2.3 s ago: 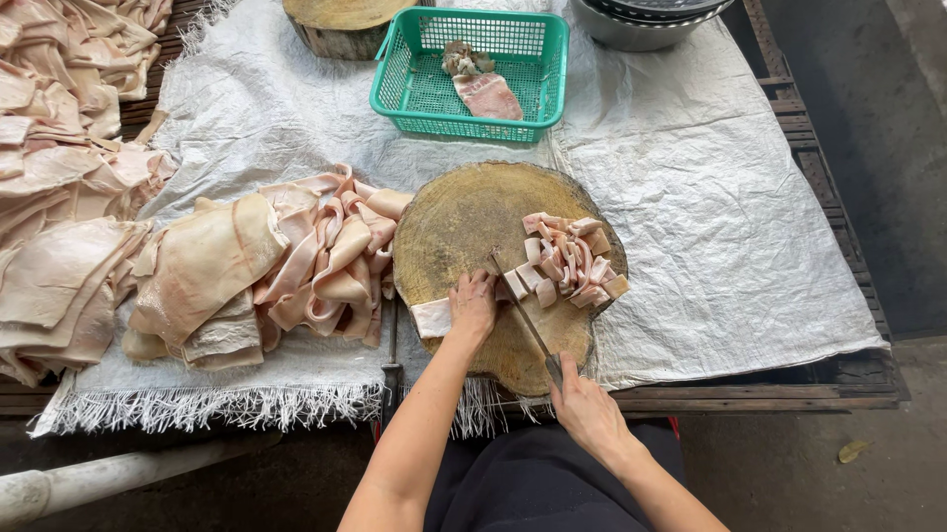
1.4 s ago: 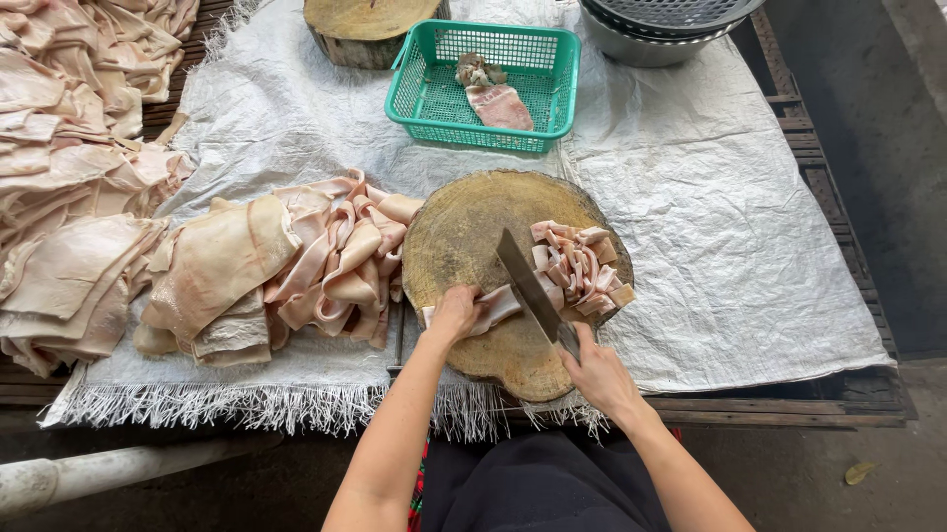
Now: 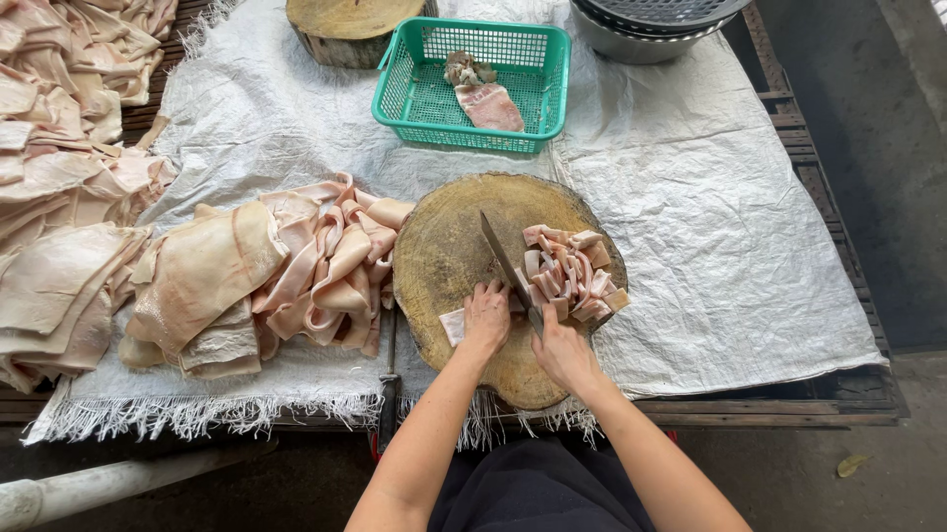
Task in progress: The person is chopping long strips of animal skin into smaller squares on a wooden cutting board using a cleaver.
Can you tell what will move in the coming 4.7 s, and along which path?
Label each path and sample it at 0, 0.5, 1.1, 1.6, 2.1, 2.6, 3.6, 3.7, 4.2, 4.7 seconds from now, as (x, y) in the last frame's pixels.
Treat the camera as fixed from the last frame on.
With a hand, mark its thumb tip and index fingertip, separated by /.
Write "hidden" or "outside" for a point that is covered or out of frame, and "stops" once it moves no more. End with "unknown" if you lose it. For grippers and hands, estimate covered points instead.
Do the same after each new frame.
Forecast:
metal cleaver: (511, 275) (545, 299) (528, 341) (502, 295) (508, 308) (541, 301) (506, 268) (518, 268) (508, 318) (548, 307)
short pale skin strip: (473, 316) (486, 311) (475, 304) (478, 308) (485, 319) (477, 309) (470, 320) (472, 319) (469, 336) (498, 301)
left hand: (508, 304)/(509, 285) (492, 315)/(483, 298) (486, 284)/(486, 290) (482, 289)/(494, 282) (467, 304)/(473, 268) (508, 306)/(502, 285) (504, 299)/(507, 284) (510, 312)/(505, 283) (466, 325)/(462, 316) (495, 296)/(482, 260)
right hand: (535, 333)/(549, 304) (567, 357)/(578, 333) (554, 403)/(568, 371) (526, 359)/(541, 331) (535, 363)/(545, 339) (561, 373)/(573, 351) (531, 327)/(544, 304) (544, 325)/(552, 309) (537, 374)/(547, 348) (570, 373)/(584, 344)

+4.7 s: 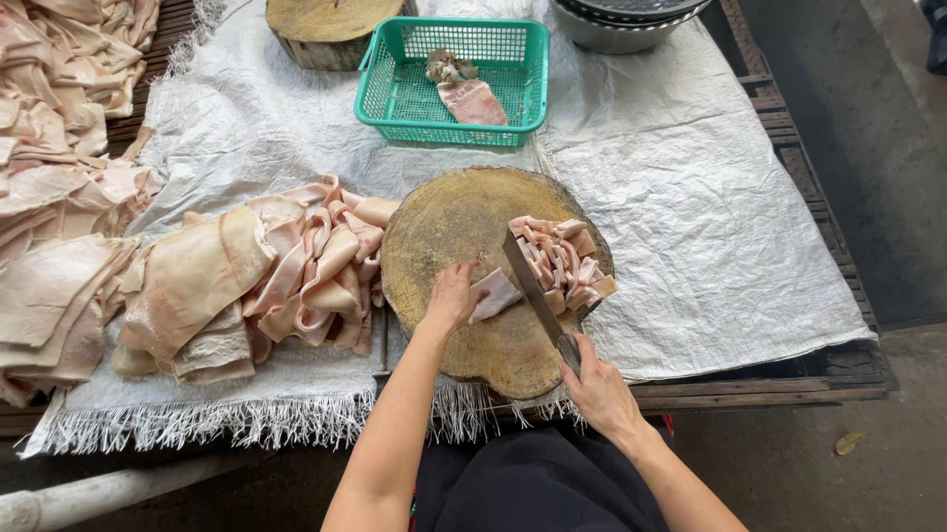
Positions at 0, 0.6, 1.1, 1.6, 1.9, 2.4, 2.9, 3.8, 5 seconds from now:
metal cleaver: (539, 299) (518, 327) (487, 274) (546, 274) (567, 271) (530, 317) (505, 268) (531, 306) (484, 273)
left hand: (487, 291)/(473, 256) (484, 292)/(485, 283) (495, 304)/(487, 281) (487, 291)/(485, 267) (489, 277)/(500, 264) (493, 282)/(498, 270) (492, 287)/(501, 268) (472, 300)/(466, 291) (471, 293)/(481, 275)
right hand: (562, 362)/(576, 334) (548, 385)/(560, 350) (519, 333)/(529, 306) (561, 325)/(566, 309) (575, 336)/(589, 316) (554, 376)/(570, 347) (531, 327)/(544, 298) (558, 368)/(572, 337) (511, 332)/(523, 307)

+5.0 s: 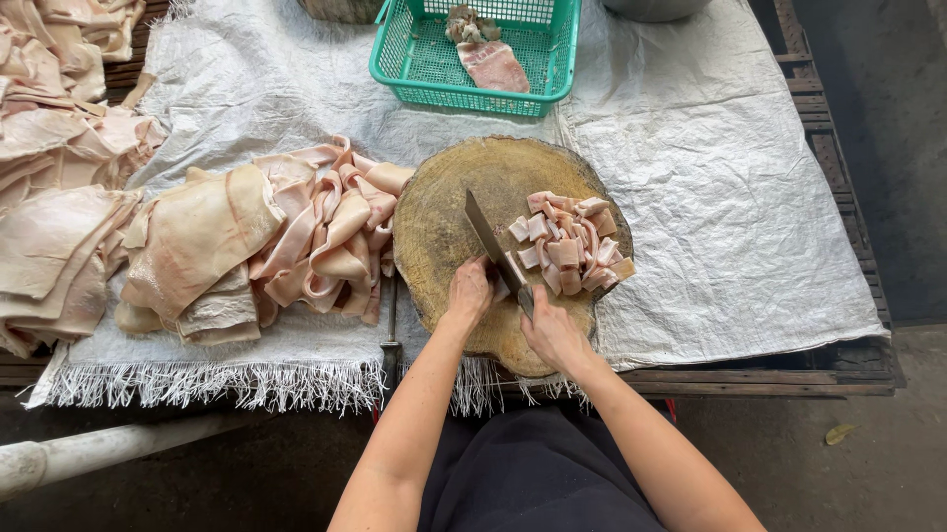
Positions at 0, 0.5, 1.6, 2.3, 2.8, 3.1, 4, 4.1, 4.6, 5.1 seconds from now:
metal cleaver: (499, 253) (500, 290) (529, 295) (535, 279) (557, 276) (531, 310) (525, 247) (537, 250) (507, 253) (494, 241)
short pale skin strip: (496, 281) (484, 284) (500, 279) (481, 305) (505, 272) (504, 271) (501, 278) (502, 270) hidden hidden
left hand: (483, 273)/(493, 255) (468, 286)/(472, 258) (496, 277)/(502, 268) (465, 299)/(457, 267) (501, 286)/(495, 266) (493, 273)/(493, 274) (499, 284)/(495, 267) (497, 280)/(494, 261) (408, 240)/(404, 230) (365, 189)/(366, 164)
right hand: (524, 314)/(537, 290) (539, 346)/(545, 321) (557, 358)/(567, 324) (562, 338)/(571, 312) (580, 343)/(593, 315) (560, 373)/(573, 342) (547, 306)/(560, 285) (552, 313)/(567, 290) (531, 310)/(547, 284) (518, 300)/(537, 268)

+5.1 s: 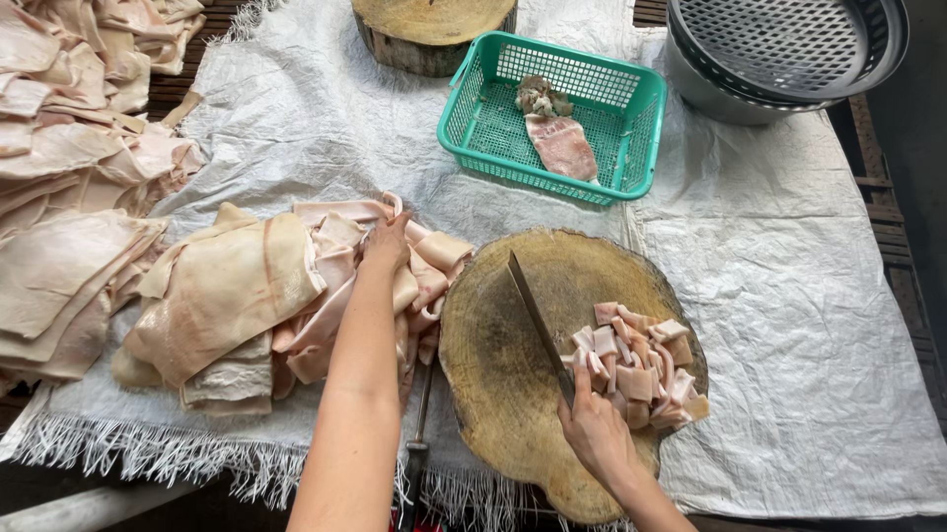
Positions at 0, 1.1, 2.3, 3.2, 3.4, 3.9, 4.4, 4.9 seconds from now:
metal cleaver: (540, 325) (531, 253) (628, 367) (617, 361) (632, 348) (661, 313) (660, 328) (662, 389)
long pink skin strip: (411, 236) (444, 233) (491, 354) (478, 365) (478, 365) (478, 365) (489, 359) (479, 352)
pile of chopped skin squares: (636, 366) (636, 366) (636, 366) (644, 344) (654, 332) (687, 304) (713, 335) (713, 335)
left hand: (404, 239)/(408, 212) (439, 232)/(463, 199) (556, 378)/(557, 323) (612, 318)/(590, 296) (622, 303)/(589, 281) (658, 269)/(635, 247) (589, 348)/(575, 318) (484, 386)/(473, 358)
right hand: (561, 396)/(583, 362) (547, 309)/(562, 287) (643, 441)/(667, 412) (634, 436)/(654, 406) (647, 420)/(665, 388) (677, 376)/(692, 346) (677, 401)/(689, 379) (673, 470)/(683, 439)

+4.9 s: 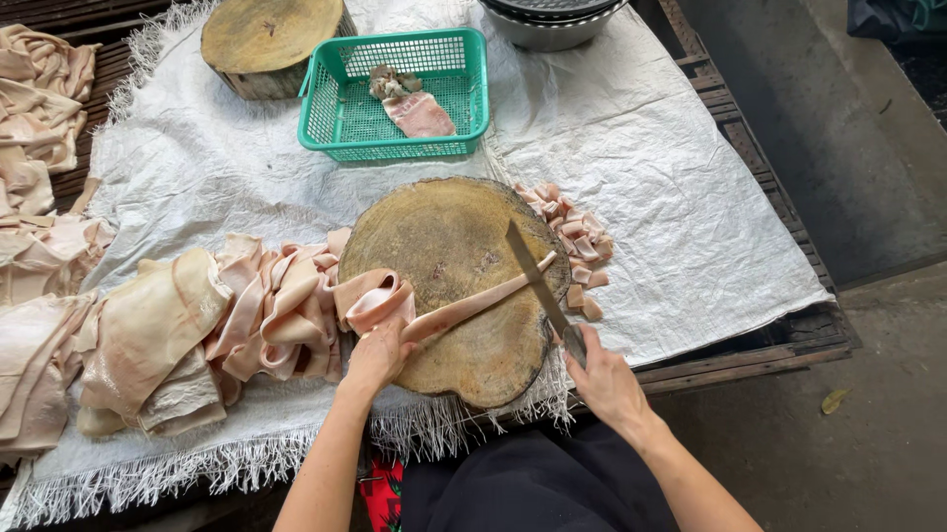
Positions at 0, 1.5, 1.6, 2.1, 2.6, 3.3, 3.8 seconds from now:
metal cleaver: (543, 290) (533, 267) (537, 270) (562, 292) (541, 339) (490, 280) (499, 275)
long pink skin strip: (400, 315) (404, 316) (405, 316) (415, 335) (416, 328) (401, 329) (391, 319)
left hand: (414, 343)/(400, 324) (467, 321)/(458, 310) (466, 307)/(467, 300) (507, 350)/(497, 311) (514, 322)/(509, 313) (462, 347)/(466, 325) (399, 288)/(386, 281)
right hand: (566, 352)/(573, 326) (551, 320)/(566, 301) (557, 325)/(571, 306) (580, 355)/(594, 335) (583, 403)/(593, 369) (525, 339)/(537, 313) (531, 329)/(544, 302)

